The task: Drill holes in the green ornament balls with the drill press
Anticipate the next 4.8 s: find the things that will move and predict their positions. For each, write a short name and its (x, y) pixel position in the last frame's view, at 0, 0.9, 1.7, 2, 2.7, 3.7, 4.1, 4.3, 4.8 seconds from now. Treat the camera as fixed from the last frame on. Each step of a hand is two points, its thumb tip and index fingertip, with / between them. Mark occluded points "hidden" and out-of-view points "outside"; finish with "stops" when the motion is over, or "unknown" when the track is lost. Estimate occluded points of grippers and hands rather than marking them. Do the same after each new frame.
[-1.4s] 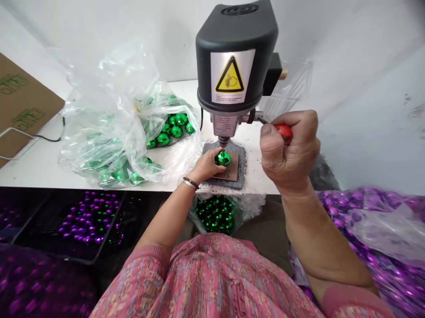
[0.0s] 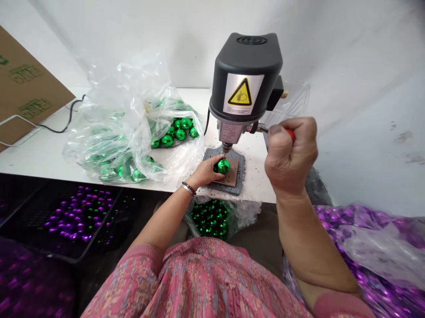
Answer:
drill press lever with red knob: (289, 135) (289, 138) (286, 139) (287, 140) (302, 108) (270, 163) (289, 136) (293, 129) (292, 130)
shiny green ornament ball: hidden hidden (208, 162) (216, 163) (223, 164) (223, 164) (223, 165) (218, 174) hidden
left hand: (222, 175)/(225, 156) (171, 141)/(172, 133) (209, 164)/(209, 155) (219, 168)/(216, 155) (224, 172)/(224, 155) (225, 173)/(225, 155) (223, 174)/(224, 156) (219, 185)/(221, 165) (180, 139)/(181, 127)
right hand: (276, 131)/(274, 137) (269, 133)/(273, 134) (274, 132)/(272, 136) (273, 131)/(271, 136) (283, 94)/(291, 112) (258, 157)/(261, 155) (275, 133)/(273, 140) (279, 117)/(278, 128) (275, 123)/(274, 127)

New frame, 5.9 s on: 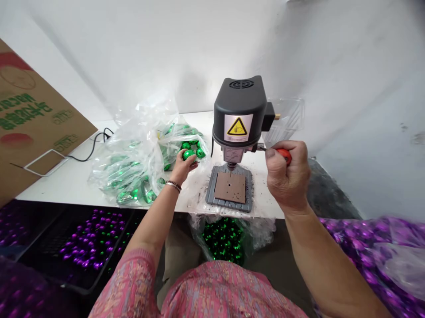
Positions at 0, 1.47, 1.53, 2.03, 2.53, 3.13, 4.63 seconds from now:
drill press lever with red knob: (284, 155) (290, 107) (290, 107) (289, 145) (273, 176) (268, 184) (273, 110)
clear plastic bag of green balls: (146, 159) (146, 159) (146, 159) (146, 159) (146, 159) (146, 159) (155, 161)
right hand: (270, 150)/(272, 152) (272, 95)/(288, 110) (272, 96)/(287, 111) (272, 139)/(281, 145) (265, 171)/(265, 169) (261, 177)/(262, 175) (207, 192)/(204, 182)

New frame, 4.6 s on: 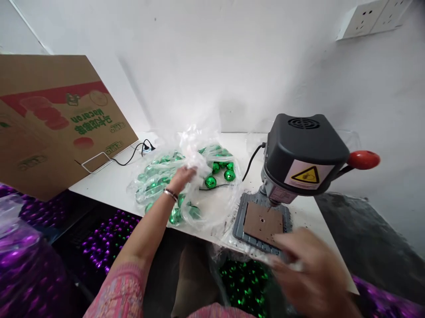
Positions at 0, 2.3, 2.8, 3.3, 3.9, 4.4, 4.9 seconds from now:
clear plastic bag of green balls: (186, 177) (192, 162) (194, 169) (197, 177) (191, 170) (197, 164) (194, 169)
left hand: (199, 169)/(197, 173) (165, 188)/(162, 181) unknown

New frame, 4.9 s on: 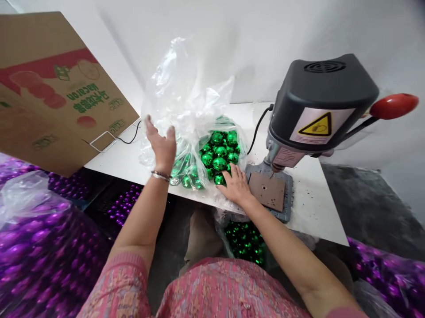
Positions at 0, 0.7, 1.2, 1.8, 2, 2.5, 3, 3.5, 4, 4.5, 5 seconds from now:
clear plastic bag of green balls: (196, 141) (187, 145) (188, 144) stops
shiny green ornament ball: hidden hidden hidden (237, 191) (260, 207) (259, 205) (257, 179) (260, 180) (264, 182) stops
right hand: (217, 184)/(222, 171) (192, 131)/(195, 117) (205, 143)/(204, 127) (235, 192)/(235, 179) (254, 213)/(254, 193) (283, 220)/(281, 198) (301, 220)/(291, 212) (308, 224)/(298, 215) (313, 226)/(302, 218) (306, 224)/(297, 217) outside

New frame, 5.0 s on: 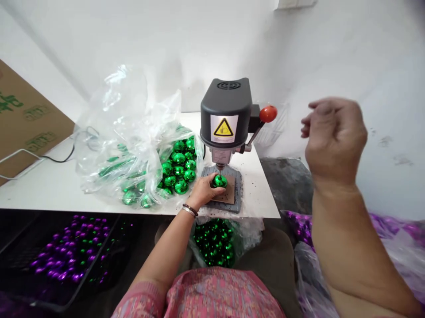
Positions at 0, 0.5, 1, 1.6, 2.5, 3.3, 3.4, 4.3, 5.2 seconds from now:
drill press lever with red knob: (268, 114) (265, 111) (266, 161) (261, 176) (277, 138) (274, 143) (274, 143) (274, 106) (276, 125)
shiny green ornament ball: hidden hidden hidden hidden hidden (187, 185) (190, 186) (213, 180) (221, 181)
left hand: (224, 189)/(219, 174) (225, 189)/(218, 173) (225, 189)/(218, 173) (225, 189)/(218, 174) (220, 200)/(220, 181) (191, 191)/(185, 176) (196, 192)/(185, 176) (216, 186)/(211, 174) (222, 190)/(220, 173)
right hand: (323, 107)/(305, 106) (264, 100)/(262, 121) (256, 152)/(256, 156) (253, 169)/(249, 158) (268, 129)/(260, 126) (265, 137)/(258, 135) (265, 137)/(258, 135) (267, 98)/(271, 105) (264, 111)/(270, 123)

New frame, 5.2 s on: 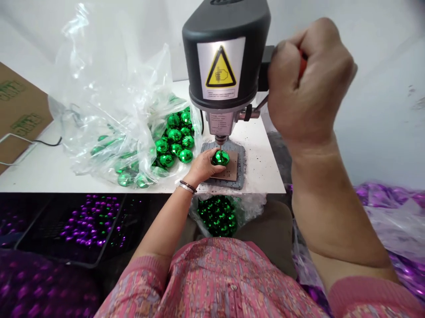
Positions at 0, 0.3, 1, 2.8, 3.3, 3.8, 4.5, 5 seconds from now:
drill press lever with red knob: (301, 64) (283, 128) (268, 152) (289, 107) (300, 44) (299, 38) (284, 116) (269, 149)
shiny green ornament ball: hidden hidden hidden (186, 154) (212, 157) (215, 156) (221, 158) (221, 159)
left hand: (223, 167)/(220, 149) (223, 167)/(220, 149) (223, 167)/(221, 150) (187, 161)/(187, 147) (213, 161)/(209, 150) (218, 160)/(214, 151) (224, 167)/(220, 150) (224, 167)/(221, 150)
right hand: (284, 40)/(291, 63) (268, 114)/(258, 116) (258, 143)/(250, 133) (277, 99)/(265, 91) (283, 30)/(286, 54) (286, 25)/(296, 42) (271, 102)/(258, 102) (257, 141)/(250, 128)

